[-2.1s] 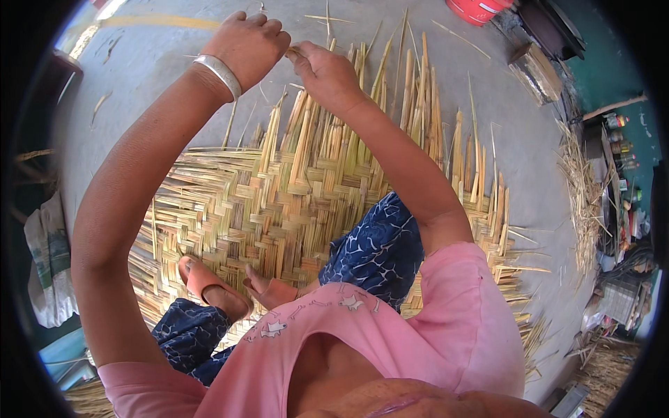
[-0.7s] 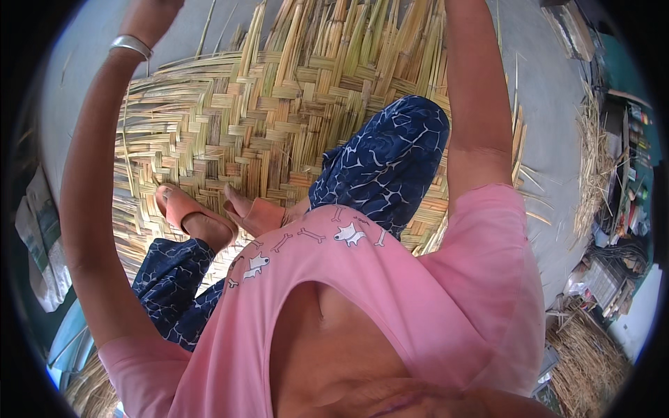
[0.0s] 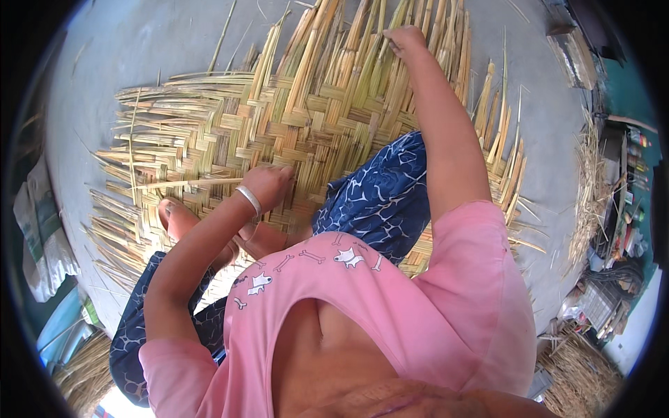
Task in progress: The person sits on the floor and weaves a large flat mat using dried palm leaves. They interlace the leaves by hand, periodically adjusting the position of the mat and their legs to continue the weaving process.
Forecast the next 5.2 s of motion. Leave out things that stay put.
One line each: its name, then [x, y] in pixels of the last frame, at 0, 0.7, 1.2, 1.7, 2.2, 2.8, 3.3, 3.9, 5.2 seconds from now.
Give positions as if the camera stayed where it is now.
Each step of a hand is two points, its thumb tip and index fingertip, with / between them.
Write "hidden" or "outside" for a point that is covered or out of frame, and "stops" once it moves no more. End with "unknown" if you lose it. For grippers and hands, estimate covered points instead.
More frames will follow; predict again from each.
short tan reed strip: [204, 182] [205, 185] [202, 185] [203, 184] [247, 190] stops
pale green tapered reed strip: [378, 50] [380, 70] [388, 43] [387, 17] outside [153, 42] [168, 95] [203, 125] [144, 88]
left hand: [289, 182]/[284, 179] [292, 184]/[286, 179] [293, 184]/[286, 180] [292, 189]/[288, 184] [314, 111]/[315, 91] [244, 17]/[241, 13] [259, 41]/[259, 41] [279, 88]/[281, 80] [219, 38]/[231, 20]
right hand: [383, 32]/[389, 38] [378, 60]/[387, 52] [380, 45]/[390, 40] outside outside [270, 9]/[282, 8] [278, 32]/[287, 32] [286, 64]/[294, 59] [312, 4]/outside

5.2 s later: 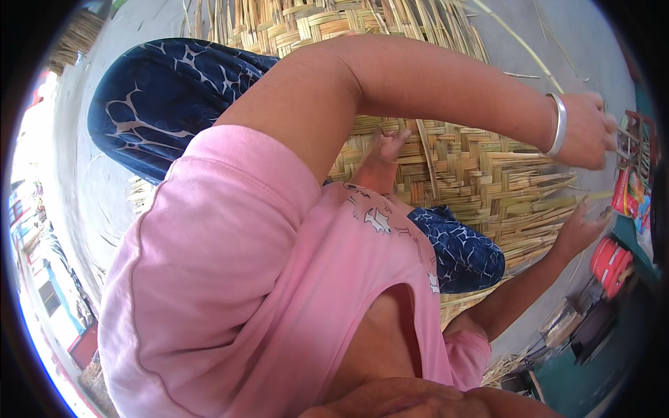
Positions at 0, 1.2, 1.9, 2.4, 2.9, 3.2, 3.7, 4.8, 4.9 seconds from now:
pale green tapered reed strip: [538, 63] outside outside outside outside outside outside [365, 6] [362, 10]
left hand: [580, 153]/[586, 158] [432, 36]/[419, 44] [376, 49]/[365, 52] [372, 65]/[360, 67] [363, 68]/[352, 71] [350, 53]/[347, 59] [343, 60]/[343, 65] [338, 40]/[338, 32] [338, 40]/[338, 32]
right hand: [583, 189]/[588, 179] [439, 9]/[443, 10] outside outside unknown

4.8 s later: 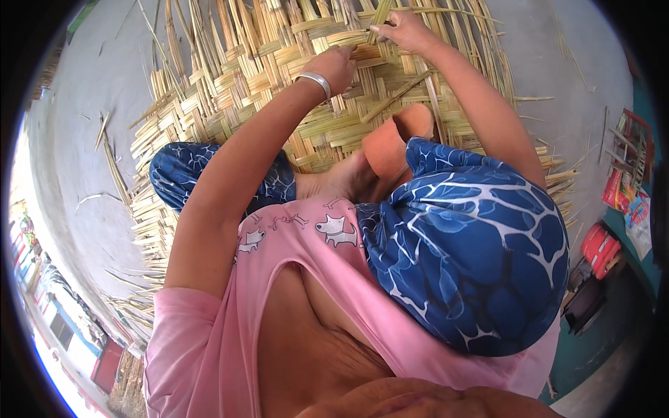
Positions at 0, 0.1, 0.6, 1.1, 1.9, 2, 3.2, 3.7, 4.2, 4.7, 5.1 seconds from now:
pale green tapered reed strip: [383, 13] [379, 18] [374, 29] [375, 34] outside outside hidden hidden hidden hidden hidden
left hand: [354, 62]/[351, 47] [355, 62]/[352, 47] [362, 49]/[352, 44] [363, 51]/[350, 48] outside outside [363, 1]/[357, 4] outside outside outside outside
right hand: [373, 27]/[378, 27] [372, 27]/[372, 25] [374, 23]/[370, 20] [376, 25]/[375, 28] [342, 26]/[347, 24] [340, 26]/[344, 24] [366, 28]/[367, 28] [364, 28]/[371, 24] [367, 27]/[374, 27] stops

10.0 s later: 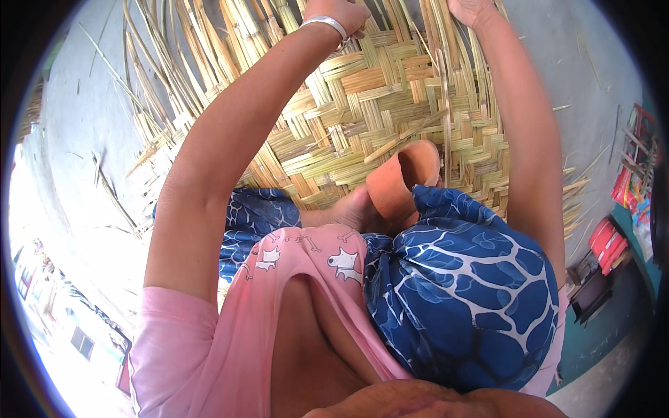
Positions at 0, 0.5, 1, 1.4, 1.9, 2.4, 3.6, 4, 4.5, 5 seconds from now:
short tan reed strip: [446, 117] [446, 117] [446, 117] [446, 117] [446, 117] [446, 117] [482, 103] [385, 144] [324, 161] [306, 158]
left hand: [358, 10]/[356, 15] [369, 6]/[367, 10] [379, 12]/[369, 14] [375, 5]/[366, 12] [373, 43]/[361, 19] [381, 60]/[362, 29] [399, 105]/[383, 70] [342, 120]/[357, 106] [277, 143]/[282, 131] [194, 281]/[192, 272]
right hand: outside outside outside outside outside outside [476, 118]/[480, 107] [418, 128]/[400, 116] [363, 128]/[371, 113] [367, 117]/[364, 101]

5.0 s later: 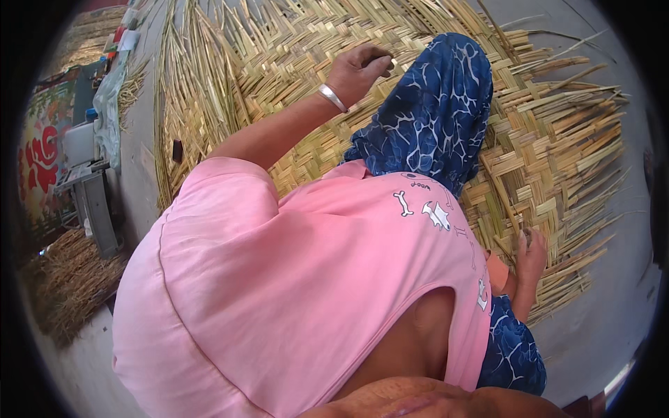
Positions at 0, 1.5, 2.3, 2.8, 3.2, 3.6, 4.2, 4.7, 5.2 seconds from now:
short tan reed strip: [501, 194] [511, 221] stops
long brownish reed: hidden [213, 161] outside hidden [522, 64] [500, 30] [476, 70] [521, 118] [558, 208]
left hand: [386, 63]/[387, 60] [244, 196]/[237, 199] outside unknown
right hand: [525, 234]/[529, 229] [555, 225]/[549, 224] [552, 228]/[546, 225] [569, 238]/[567, 212] [602, 275]/[599, 254] [563, 313]/[562, 302] [559, 306]/[556, 297] [570, 236]/[568, 221] [568, 237]/[564, 223]

